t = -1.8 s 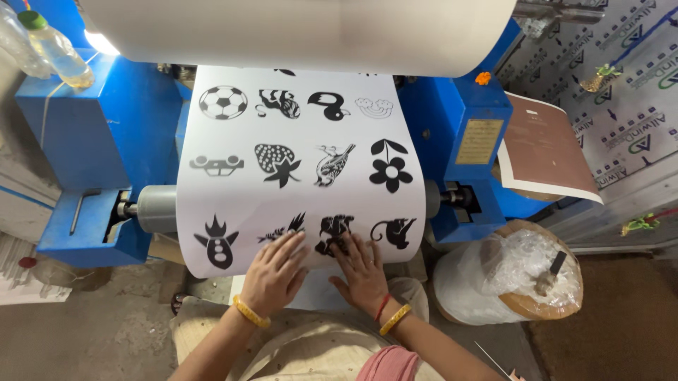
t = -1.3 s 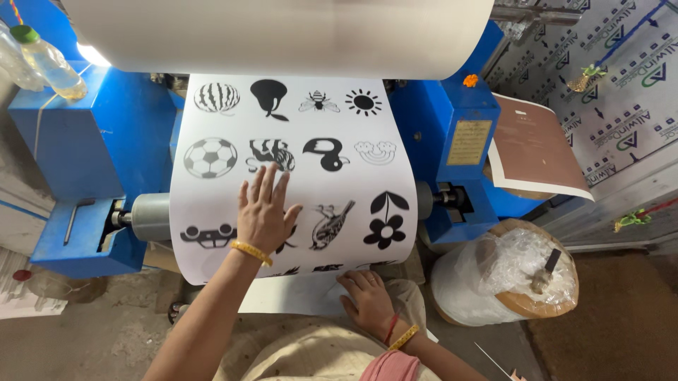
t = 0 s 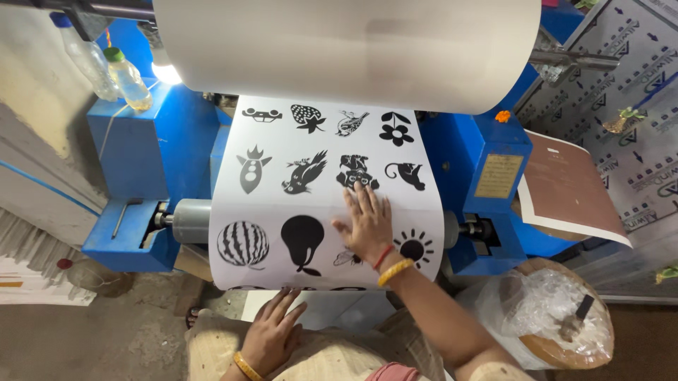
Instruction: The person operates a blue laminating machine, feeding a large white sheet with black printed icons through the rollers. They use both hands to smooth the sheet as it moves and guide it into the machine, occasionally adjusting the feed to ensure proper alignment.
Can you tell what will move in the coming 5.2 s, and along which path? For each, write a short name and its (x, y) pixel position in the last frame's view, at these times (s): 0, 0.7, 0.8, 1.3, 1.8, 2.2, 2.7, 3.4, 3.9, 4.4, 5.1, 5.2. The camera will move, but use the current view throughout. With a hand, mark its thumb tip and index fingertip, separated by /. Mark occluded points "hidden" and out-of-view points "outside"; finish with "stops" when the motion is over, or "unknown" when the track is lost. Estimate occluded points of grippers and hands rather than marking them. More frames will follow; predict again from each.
white sheet with black printed icons: (326, 196) (320, 199) (322, 198) (319, 197) (325, 200) (323, 190) (322, 191) (323, 192) (330, 192) (332, 193) (310, 249) (306, 257)
left hand: (298, 327)/(303, 302) (327, 307)/(330, 298) (329, 287)/(335, 268) (331, 206)/(316, 174) (330, 279)/(321, 241) (327, 315)/(321, 278) (297, 355)/(295, 325) (328, 345)/(332, 325) (333, 326)/(339, 307) (337, 206)/(322, 175) (346, 274)/(351, 253) (341, 289)/(343, 270)
right hand: (334, 221)/(347, 188) (334, 316)/(341, 279) (337, 324)/(341, 291) (352, 343)/(349, 326) (355, 351)/(349, 340) (354, 251)/(355, 232) (341, 194)/(357, 168) (343, 267)/(357, 236) (357, 320)/(357, 287) (364, 338)/(358, 322) (345, 300)/(348, 280) (355, 300)/(361, 280)

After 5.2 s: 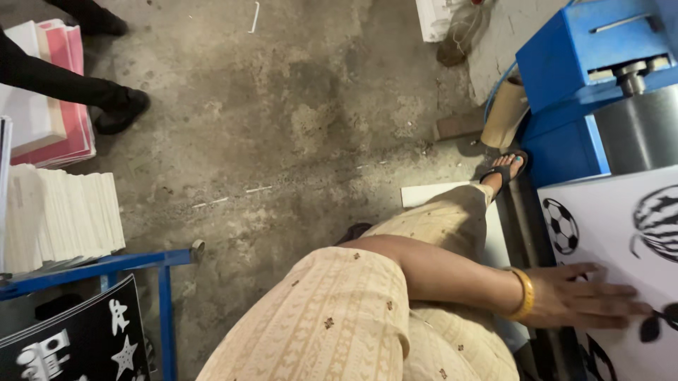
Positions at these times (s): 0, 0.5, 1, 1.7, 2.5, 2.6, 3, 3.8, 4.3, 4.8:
white sheet with black printed icons: (623, 265) (610, 271) (615, 242) (610, 264) (628, 274) (660, 295) outside outside outside outside
left hand: (584, 316)/(639, 330) (612, 347)/(669, 352) outside (652, 340)/outside (528, 320)/(559, 323) (510, 327)/(542, 330) (594, 320)/(646, 320) (661, 290)/outside (531, 281)/(592, 273) (498, 285)/(541, 286)

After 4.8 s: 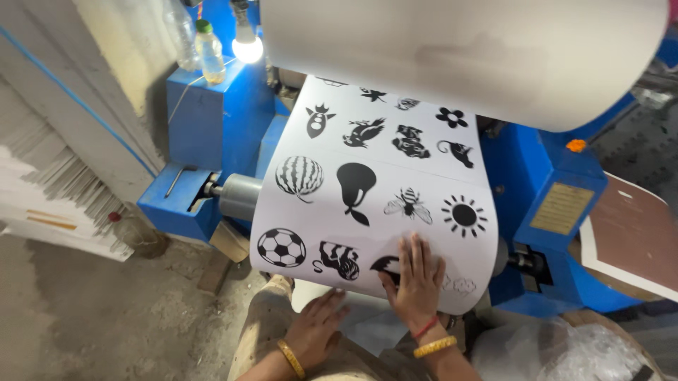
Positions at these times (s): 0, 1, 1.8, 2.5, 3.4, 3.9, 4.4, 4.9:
white sheet with black printed icons: (376, 196) (392, 190) (383, 195) (377, 193) (376, 193) (380, 179) (380, 189) (376, 190)
left hand: (338, 335)/(348, 304) (369, 262)/(362, 224) (340, 333)/(340, 297) (373, 207)/(362, 172) (337, 317)/(340, 277) (343, 322)/(351, 293) (359, 236)/(350, 203) (338, 294)/(340, 254)
right hand: (380, 273)/(403, 240) (401, 297)/(404, 276) (393, 280)/(417, 249) (379, 352)/(385, 322) (386, 220)/(410, 190) (377, 271)/(401, 241) (374, 334)/(383, 297) (377, 306)/(374, 288)

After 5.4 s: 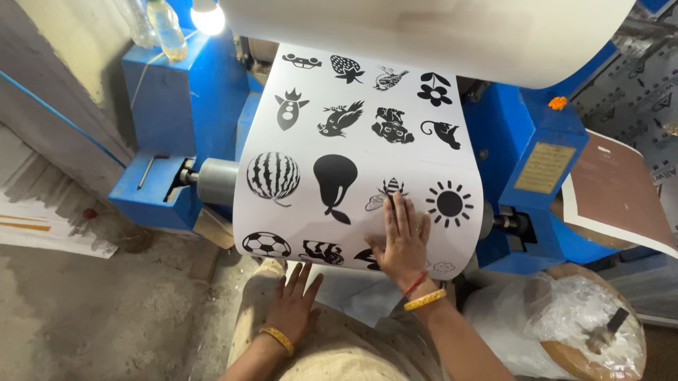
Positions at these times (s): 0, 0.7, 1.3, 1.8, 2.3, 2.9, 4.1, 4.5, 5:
left hand: (318, 311)/(321, 273) (339, 235)/(325, 198) (327, 282)/(321, 241) (320, 314)/(324, 278) (339, 259)/(341, 232) (344, 254)/(336, 214) (334, 278)/(338, 250) (341, 214)/(328, 178) (329, 268)/(326, 230)
right hand: (366, 235)/(388, 200) (358, 317)/(369, 281) (375, 244)/(381, 219) (364, 219)/(389, 183) (362, 284)/(376, 248) (375, 319)/(369, 302) (363, 292)/(369, 256) (367, 320)/(367, 285) (378, 260)/(377, 252)

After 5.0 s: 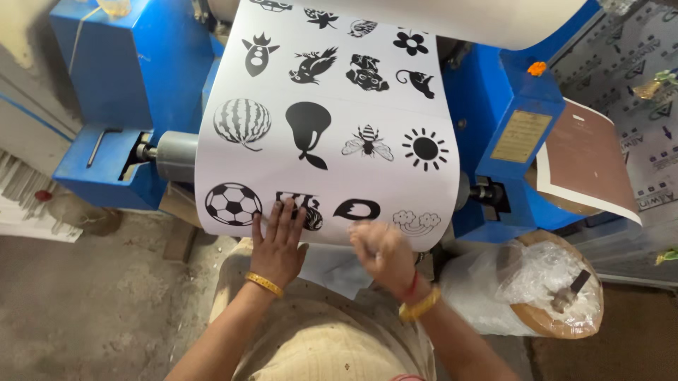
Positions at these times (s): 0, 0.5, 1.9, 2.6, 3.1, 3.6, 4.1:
left hand: (305, 245)/(302, 207) (293, 285)/(293, 248) (310, 269)/(302, 226) (325, 205)/(309, 166) (323, 225)/(309, 182) (307, 279)/(301, 240) (326, 195)/(309, 155)
right hand: (355, 237)/(355, 229) (341, 178)/(364, 144) (344, 186)/(372, 145) (344, 260)/(361, 224) (353, 247)/(376, 210) (347, 209)/(373, 170) (343, 269)/(355, 233)

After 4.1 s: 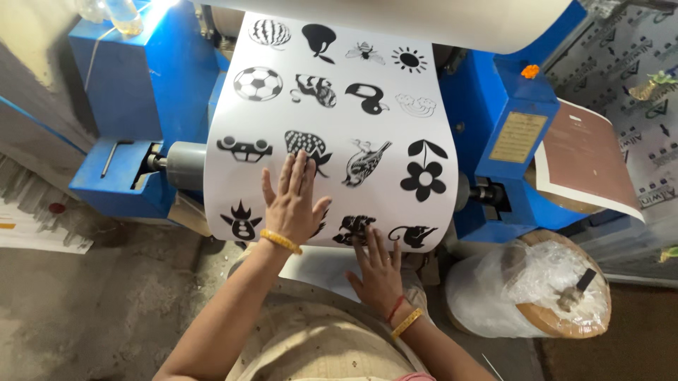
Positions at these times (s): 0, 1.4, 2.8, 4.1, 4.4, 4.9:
left hand: (327, 199)/(309, 161) (324, 214)/(313, 180) (330, 197)/(314, 162) (320, 268)/(317, 236) (330, 209)/(314, 170) (329, 219)/(316, 180)
right hand: (346, 271)/(357, 236) (348, 273)/(359, 238) (342, 241)/(360, 202) (340, 212)/(362, 172) (341, 256)/(358, 217) (346, 252)/(362, 216)

